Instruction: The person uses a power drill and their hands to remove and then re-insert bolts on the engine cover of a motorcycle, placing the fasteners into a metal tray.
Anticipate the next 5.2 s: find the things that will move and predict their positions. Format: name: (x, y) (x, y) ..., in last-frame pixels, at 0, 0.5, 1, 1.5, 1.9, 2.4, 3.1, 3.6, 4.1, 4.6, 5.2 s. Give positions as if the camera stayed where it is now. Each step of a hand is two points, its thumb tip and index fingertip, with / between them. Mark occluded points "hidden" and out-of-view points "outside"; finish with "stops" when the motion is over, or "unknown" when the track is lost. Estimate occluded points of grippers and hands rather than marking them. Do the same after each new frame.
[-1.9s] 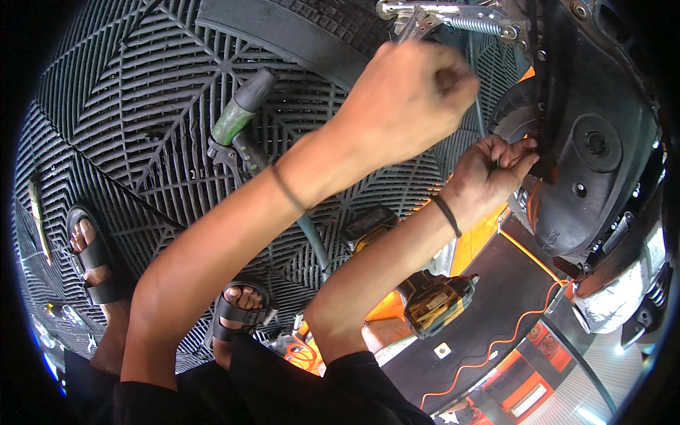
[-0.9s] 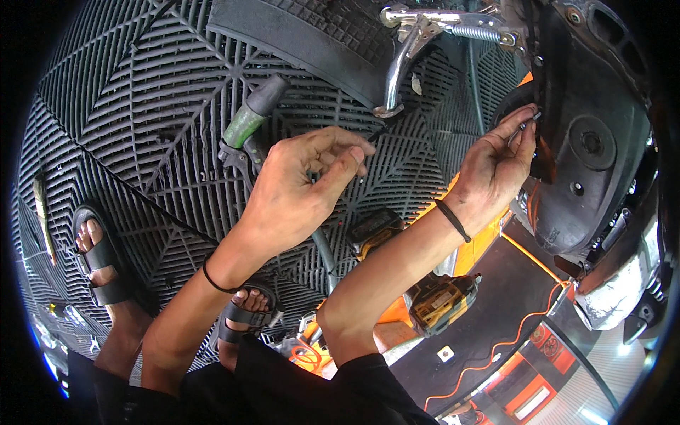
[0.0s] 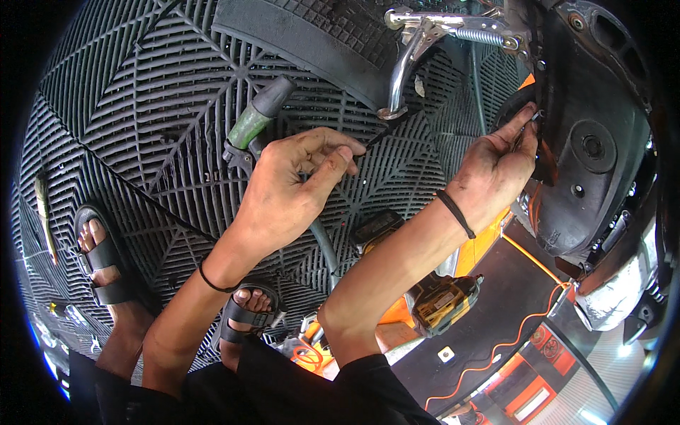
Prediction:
yellow and black cordless impact driver: (443, 302) (443, 302) (443, 302) (443, 302) (443, 302) (443, 302) (443, 302) (444, 290) (436, 284) (442, 283) (440, 289)
long steel socket: hidden hidden hidden hidden hidden hidden hidden hidden (478, 260) (486, 248) (476, 243)
left hand: (347, 153)/(354, 154) (339, 146)/(348, 146) (331, 147)/(340, 146) (320, 146)/(330, 146) (317, 151)/(329, 147) (314, 164)/(326, 164) (451, 309)/(480, 265) (418, 305)/(465, 263) (416, 302)/(453, 247) (421, 301)/(450, 248) (419, 303)/(451, 254)
right hand: (535, 128)/(533, 115) (543, 125)/(538, 111) (536, 126)/(538, 111) (537, 120)/(531, 110) (536, 124)/(531, 117) (499, 136)/(490, 122) (395, 272)/(409, 276) (407, 257)/(412, 263) (483, 270)/(483, 252) (493, 248)/(496, 236) (471, 242)/(482, 236)

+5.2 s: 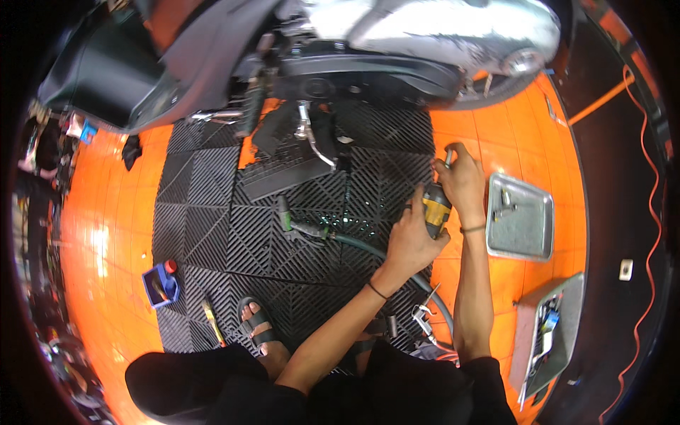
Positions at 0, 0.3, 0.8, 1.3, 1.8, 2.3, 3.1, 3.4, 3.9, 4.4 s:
yellow and black cordless impact driver: (435, 209) (436, 196) (436, 204) (372, 221) (295, 137) (280, 129) (323, 133) (318, 132) (360, 149) (362, 129)
long steel socket: (448, 159) (447, 162) (444, 168) (360, 161) (293, 75) (286, 69) (330, 68) (328, 64) (365, 76) (373, 70)
left hand: (441, 232)/(414, 185) (448, 219)/(425, 183) (439, 196)/(436, 192) (336, 140)/(365, 165) (279, 73)/(299, 84) (279, 66)/(290, 74) (316, 59)/(344, 81) (307, 59)/(343, 77) (346, 63)/(373, 98) (366, 47)/(386, 79)
right hand: (438, 163)/(450, 151) (450, 164)/(447, 149) (344, 201)/(353, 179) (354, 226)/(364, 201) (301, 152)/(319, 111) (291, 143)/(311, 102) (316, 147)/(345, 107) (322, 138)/(348, 101) (354, 151)/(379, 117) (357, 143)/(379, 111)

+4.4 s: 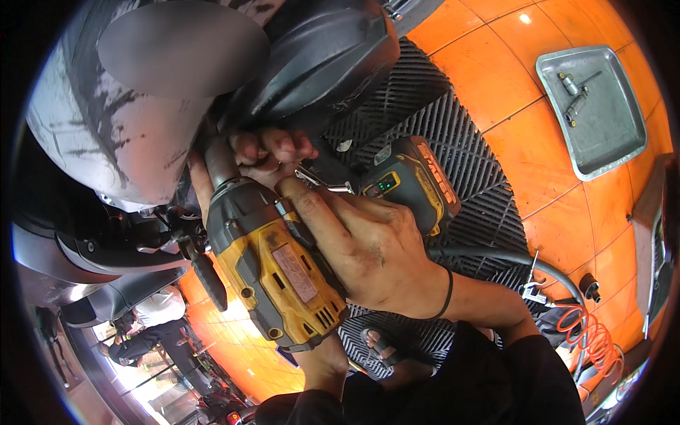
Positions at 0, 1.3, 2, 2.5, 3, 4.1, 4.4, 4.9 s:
yellow and black cordless impact driver: (276, 266) (296, 221) (431, 172) (419, 184) (459, 168) (460, 202) (430, 184) (428, 169)
long steel socket: (218, 157) (241, 70) outside (339, 9) (404, 37) (418, 107) (386, 83) (375, 67)
left hand: (183, 136)/(241, 147) (213, 77)/(280, 86) outside/(393, 22) outside/(399, 13) (412, 37)/(437, 66) (414, 96)/(442, 123) (390, 81)/(417, 107) (387, 68)/(414, 93)
right hand: (304, 250)/(289, 183) (326, 235)/(339, 101) (412, 193)/(433, 87) (424, 181)/(439, 86) (434, 188)/(454, 114) (424, 227)/(443, 167) (390, 207)/(407, 155) (391, 193)/(403, 144)

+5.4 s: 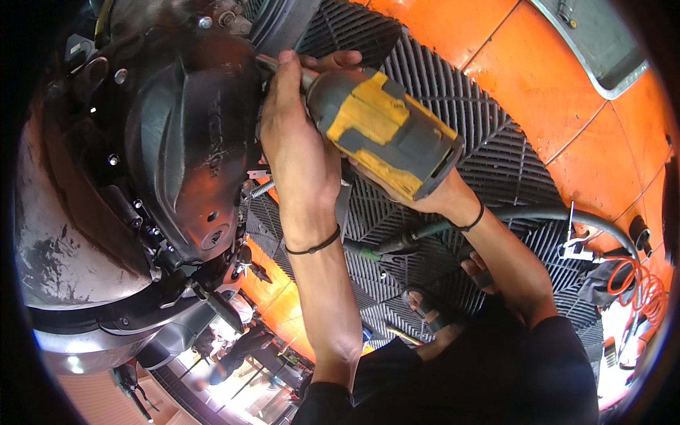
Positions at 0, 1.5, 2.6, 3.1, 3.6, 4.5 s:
yellow and black cordless impact driver: (385, 133) (384, 237) (329, 218) (314, 253) (314, 249) (322, 247)
long steel socket: (276, 67) (308, 166) (278, 170) (256, 202) (258, 213) (261, 230)
left hand: (283, 59)/(321, 64) (293, 160)/(327, 163) (277, 177)/(274, 151) (256, 206)/(277, 197) (265, 207)/(273, 192) (259, 260)/(261, 222)
right hand: (358, 182)/(357, 139) (356, 250)/(348, 200) (313, 254)/(306, 190) (312, 275)/(304, 223) (314, 272)/(306, 221) (333, 240)/(290, 219)

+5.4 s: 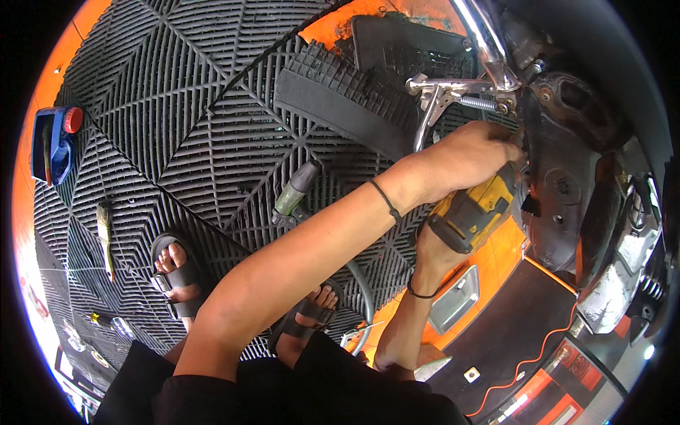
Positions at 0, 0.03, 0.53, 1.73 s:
yellow and black cordless impact driver: (475, 207) (476, 208) (454, 208) (477, 163)
long steel socket: (516, 140) (519, 141) (517, 103) (542, 115)
left hand: (525, 153)/(520, 153) (525, 152)/(522, 154) (526, 140)/(512, 118) (547, 108)/(522, 80)
right hand: (444, 196)/(475, 194) (445, 197)/(476, 194) (409, 193)/(511, 169) (445, 145)/(540, 132)

